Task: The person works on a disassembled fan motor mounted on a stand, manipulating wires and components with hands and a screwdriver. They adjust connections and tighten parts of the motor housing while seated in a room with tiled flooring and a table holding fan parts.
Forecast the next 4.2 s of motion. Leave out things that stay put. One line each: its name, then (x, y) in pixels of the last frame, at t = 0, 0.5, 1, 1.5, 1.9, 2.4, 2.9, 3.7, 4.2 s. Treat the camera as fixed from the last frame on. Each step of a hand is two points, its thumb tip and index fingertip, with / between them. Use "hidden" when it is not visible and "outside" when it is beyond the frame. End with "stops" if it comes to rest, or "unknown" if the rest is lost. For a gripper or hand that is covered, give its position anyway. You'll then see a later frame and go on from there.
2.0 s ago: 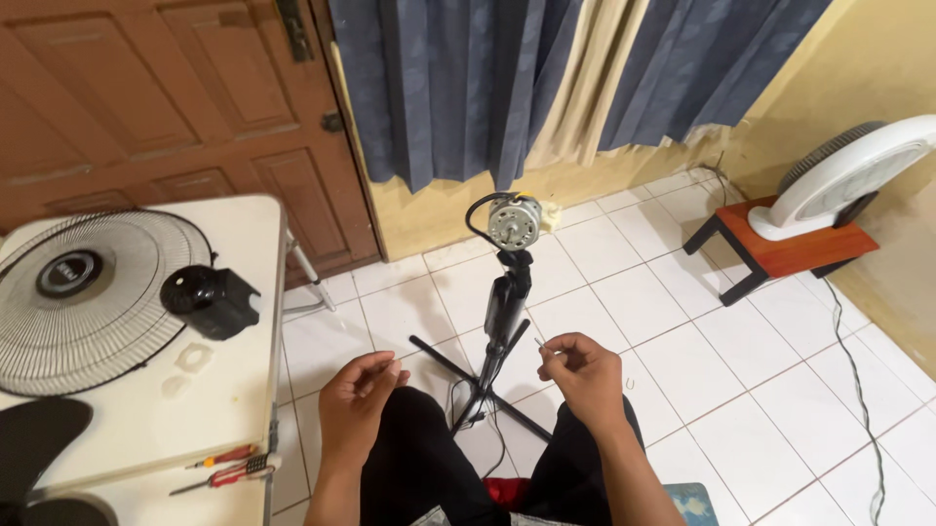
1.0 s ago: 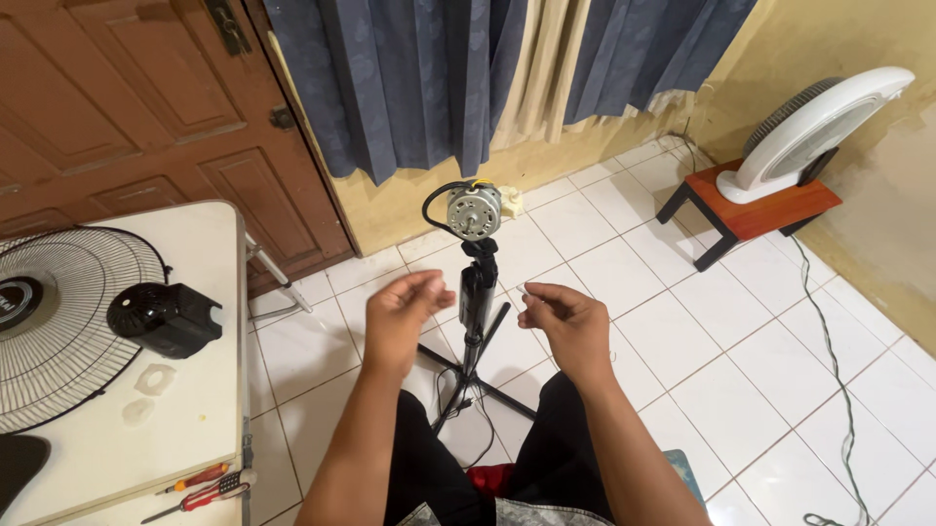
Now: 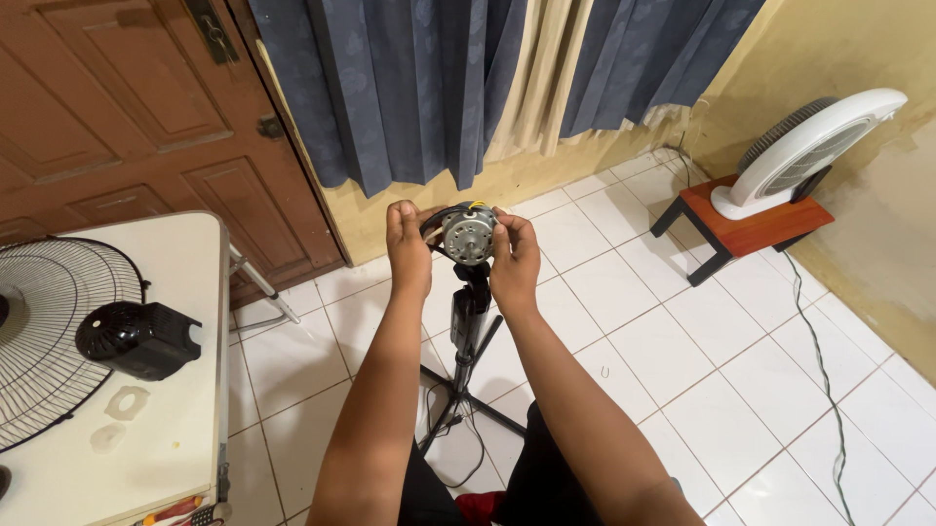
silver fan motor on black stand: (467, 237) (471, 255) (473, 274) (480, 271) (473, 262) (471, 257) (479, 255) stops
left hand: (403, 203)/(419, 209) (401, 212)/(418, 228) (412, 216)/(427, 232) (413, 218)/(428, 235) (405, 216)/(420, 233) (404, 218)/(413, 222) (484, 223)/(476, 224) stops
right hand: (500, 226)/(497, 222) (503, 242)/(496, 236) (507, 255)/(500, 251) (504, 249)/(499, 246) (492, 244)/(489, 243) (490, 244)/(486, 240) (490, 247)/(486, 244) (494, 245)/(495, 240) (488, 241)/(491, 244)

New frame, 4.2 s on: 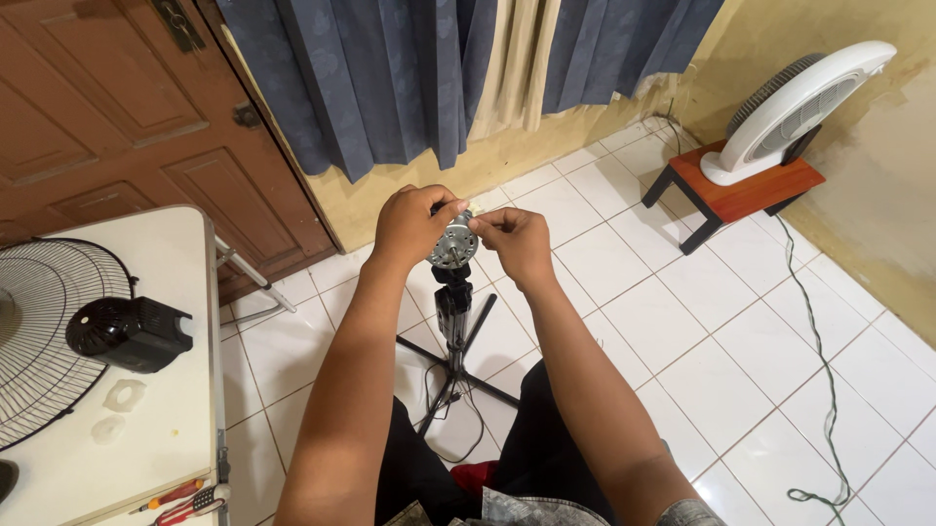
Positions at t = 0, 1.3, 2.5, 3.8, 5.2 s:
silver fan motor on black stand: (450, 241) (452, 240) (443, 230) stops
small metal screw: (468, 224) hidden hidden hidden (467, 246)
left hand: (467, 205)/(454, 211) (465, 207)/(456, 208) (456, 187)/(448, 198) (441, 227)/(448, 205) (467, 238)/(418, 199)
right hand: (472, 222)/(475, 225) (478, 223)/(474, 218) (449, 203)/(459, 196) (471, 225)/(467, 222) (479, 227)/(474, 229)

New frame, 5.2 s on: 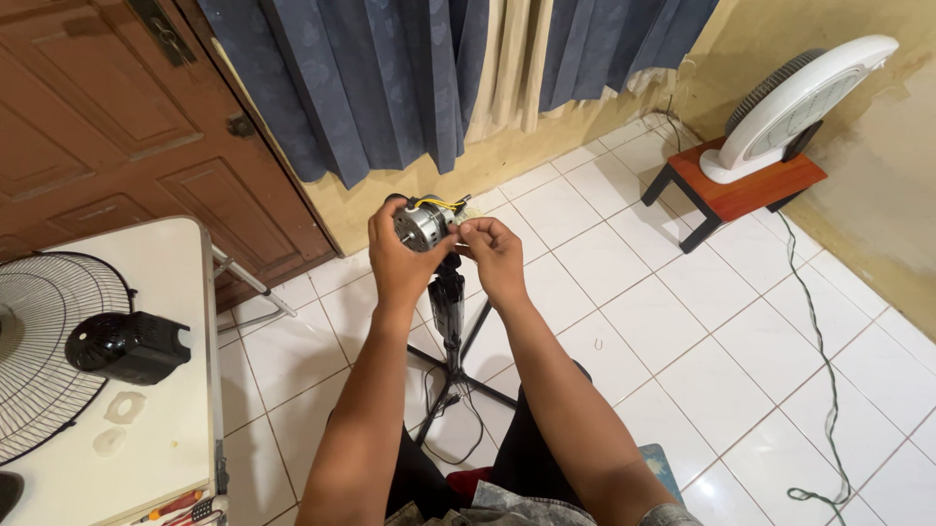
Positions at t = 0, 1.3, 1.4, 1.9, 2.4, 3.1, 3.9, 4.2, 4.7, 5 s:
silver fan motor on black stand: (423, 226) (432, 267) (433, 272) (439, 289) (438, 284) (434, 274) stops
small metal screw: (455, 244) (487, 291) (488, 289) (477, 289) (453, 286) (452, 272) stops
left hand: (454, 235)/(404, 198) (457, 285)/(434, 242) (457, 291)/(434, 246) (464, 312)/(444, 262) (462, 307)/(445, 257) (458, 293)/(440, 246) (456, 296)/(438, 249) (456, 296)/(439, 249) (435, 289)/(444, 251) (435, 286)/(443, 252)
right hand: (467, 225)/(461, 227) (495, 293)/(495, 283) (497, 293)/(497, 283) (489, 292)/(489, 279) (468, 294)/(468, 279) (467, 277)/(466, 265) (458, 280)/(455, 266) stops

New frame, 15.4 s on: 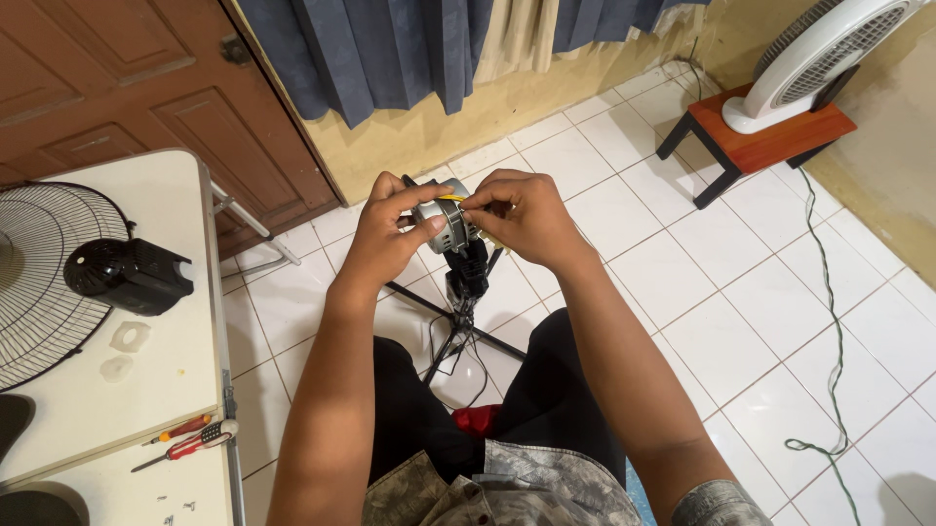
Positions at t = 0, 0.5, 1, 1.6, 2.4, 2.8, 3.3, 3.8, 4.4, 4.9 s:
silver fan motor on black stand: (445, 218) (443, 218) (443, 218) (443, 217) (441, 202) (442, 203) (439, 199) stops
small metal screw: (456, 213) (453, 213) (454, 213) (453, 212) (448, 197) stops
left hand: (443, 225)/(448, 192) (442, 225)/(448, 192) (441, 226)/(447, 193) (440, 222)/(446, 190) (435, 204)/(428, 198) (438, 207)/(432, 197) (456, 215)/(437, 200) (463, 213)/(439, 201) (450, 214)/(434, 200) (449, 213)/(432, 195)
right hand: (466, 217)/(466, 206) (465, 219)/(458, 203) (465, 217)/(463, 206) (465, 215)/(464, 204) (460, 198)/(457, 189) (459, 199)/(459, 191) (461, 199)/(460, 191) (462, 199)/(459, 191) (457, 201)/(455, 189) (456, 199)/(448, 185)

